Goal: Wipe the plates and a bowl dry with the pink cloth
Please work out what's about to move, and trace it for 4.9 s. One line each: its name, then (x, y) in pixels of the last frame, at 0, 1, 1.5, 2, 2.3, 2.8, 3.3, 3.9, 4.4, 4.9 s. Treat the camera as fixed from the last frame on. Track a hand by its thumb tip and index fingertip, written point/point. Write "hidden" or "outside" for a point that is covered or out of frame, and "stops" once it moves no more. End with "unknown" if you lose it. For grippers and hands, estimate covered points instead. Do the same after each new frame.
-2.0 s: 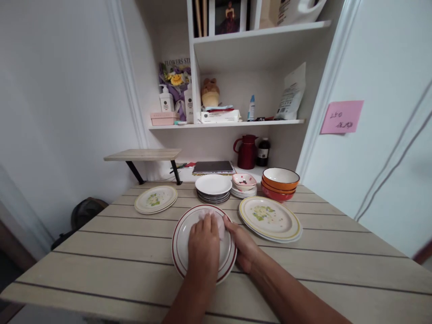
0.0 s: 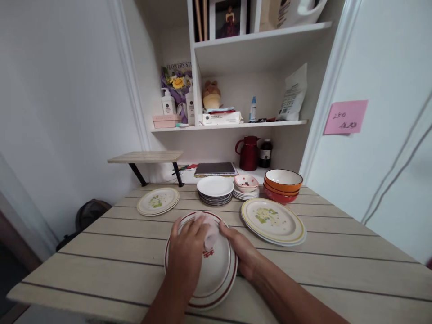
white plate with red rim: (202, 257) (204, 253) (202, 250) (202, 252) (202, 250) (202, 250) (202, 248) (202, 250) (212, 237) (263, 208)
pink cloth: (208, 230) (186, 246) (218, 234) (192, 261) (216, 241) (189, 255) (213, 227) (208, 253) (186, 230) (179, 230)
left hand: (198, 236)/(210, 230) (178, 256)/(189, 244) (208, 241)/(218, 235) (177, 279)/(192, 261) (204, 252)/(214, 241) (175, 273)/(189, 255) (205, 233)/(213, 229) (194, 268)/(205, 251) (179, 233)/(185, 231) (173, 229)/(178, 231)
right hand: (216, 221)/(205, 229) (218, 221)/(207, 228) (218, 220)/(207, 227) (218, 220)/(208, 225) (218, 220)/(208, 228) (217, 221)/(208, 226) (218, 220)/(208, 225) (217, 222)/(207, 227) (226, 218)/(219, 218) (290, 200)/(283, 197)

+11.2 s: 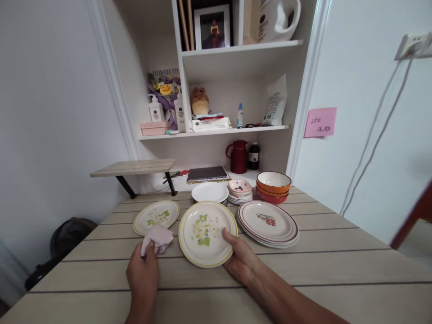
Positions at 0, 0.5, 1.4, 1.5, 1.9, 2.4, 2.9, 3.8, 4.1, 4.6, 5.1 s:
pink cloth: (158, 238) (197, 238) (190, 235) (197, 242) (198, 239) (196, 244) (185, 234) (206, 244) (193, 230) (188, 244) (216, 247)
small yellow-rimmed floral plate: (208, 234) (209, 235) (205, 240) (207, 237) (198, 252) (199, 251) (198, 252) (211, 231) (198, 257) (208, 237) (198, 249)
left hand: (152, 243)/(153, 242) (196, 256)/(199, 236) (188, 244)/(190, 236) (195, 249)/(196, 241) (189, 250)/(197, 235) (197, 257)/(204, 239) (185, 250)/(194, 229) (201, 262)/(211, 241) (193, 249)/(194, 226) (186, 261)/(189, 238) (208, 268)/(218, 244)
right hand: (221, 229)/(212, 228) (219, 229)/(211, 227) (219, 226)/(208, 228) (221, 225)/(209, 227) (214, 231)/(203, 233) (216, 230)/(202, 234) (217, 228)/(201, 232) (229, 219)/(212, 221) (215, 231)/(202, 233) (228, 221)/(215, 221) (221, 225)/(204, 231)

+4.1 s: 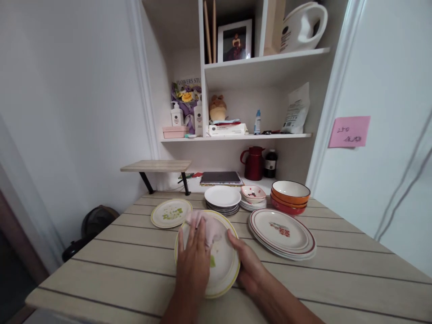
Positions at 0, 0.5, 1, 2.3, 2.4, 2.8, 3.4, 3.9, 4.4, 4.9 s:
pink cloth: (205, 227) (198, 239) (225, 246) (220, 224) (219, 225) (207, 243) (222, 242) (201, 236) (223, 224) (194, 225)
small yellow-rimmed floral plate: (207, 252) (218, 236) (208, 245) (211, 247) (209, 248) (207, 252) (206, 254) (218, 233) (212, 242) (213, 241)
left hand: (203, 244)/(206, 222) (196, 254)/(201, 233) (216, 264)/(227, 243) (213, 243)/(223, 222) (213, 245)/(223, 225) (215, 253)/(213, 242) (224, 247)/(228, 232) (207, 248)/(206, 235) (223, 239)/(229, 221) (196, 237)/(199, 219)
right hand: (225, 230)/(212, 231) (239, 223)/(225, 222) (231, 226)/(214, 229) (231, 227)/(215, 227) (230, 227)/(215, 227) (229, 228)/(208, 234) (228, 227)/(211, 230) (238, 221)/(223, 221) (234, 224)/(217, 223) (233, 223)/(216, 223)

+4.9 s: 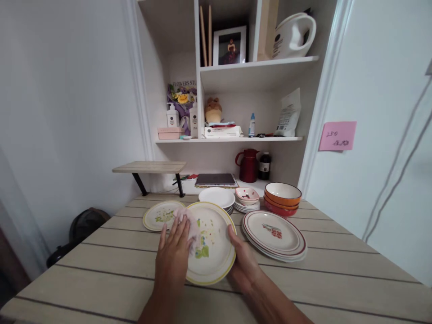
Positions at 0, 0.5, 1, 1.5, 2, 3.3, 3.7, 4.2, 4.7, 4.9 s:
pink cloth: (186, 227) (209, 256) (216, 234) (199, 237) (197, 243) (201, 222) (213, 248) (200, 253) (200, 228) (209, 233)
small yellow-rimmed floral plate: (205, 243) (212, 237) (206, 249) (212, 238) (209, 244) (198, 254) (207, 240) (204, 248) (213, 237) (216, 236)
left hand: (189, 239)/(192, 221) (200, 267)/(211, 246) (208, 250)/(216, 228) (195, 269)/(197, 230) (202, 268)/(196, 237) (210, 240)/(202, 215) (212, 267)/(216, 241) (205, 267)/(207, 248) (201, 240)/(204, 222) (212, 241)/(204, 219)
right hand: (226, 224)/(209, 225) (232, 223)/(217, 224) (225, 228)/(210, 229) (231, 224)/(217, 225) (227, 225)/(209, 228) (221, 228)/(202, 231) (230, 222)/(211, 225) (225, 226)/(206, 231) (234, 222)/(219, 221) (234, 224)/(221, 223)

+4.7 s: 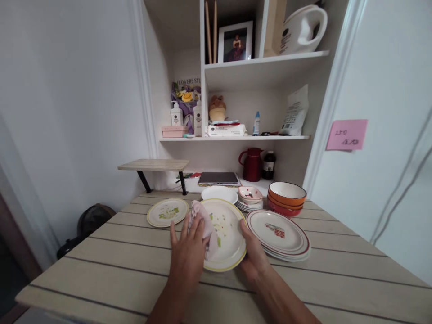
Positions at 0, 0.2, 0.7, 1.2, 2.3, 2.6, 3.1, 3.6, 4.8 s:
pink cloth: (203, 226) (211, 231) (207, 234) (203, 238) (224, 243) (205, 257) (209, 257) (214, 233) (222, 229)
small yellow-rimmed floral plate: (216, 235) (219, 235) (213, 239) (208, 241) (209, 245) (216, 252) (202, 243) (215, 255) (215, 255)
left hand: (203, 238)/(207, 220) (214, 240)/(207, 218) (180, 224)/(204, 219) (190, 231)/(198, 221) (193, 233)/(209, 226) (198, 234)/(213, 232) (187, 232)/(201, 224) (199, 235)/(213, 229) (200, 234)/(214, 230)
right hand: (237, 221)/(222, 220) (237, 223)/(224, 222) (234, 223)/(217, 224) (230, 226)/(239, 209) (232, 250)/(221, 238) (218, 263)/(195, 247) (214, 269)/(203, 239) (227, 244)/(215, 230) (224, 236)/(222, 229)

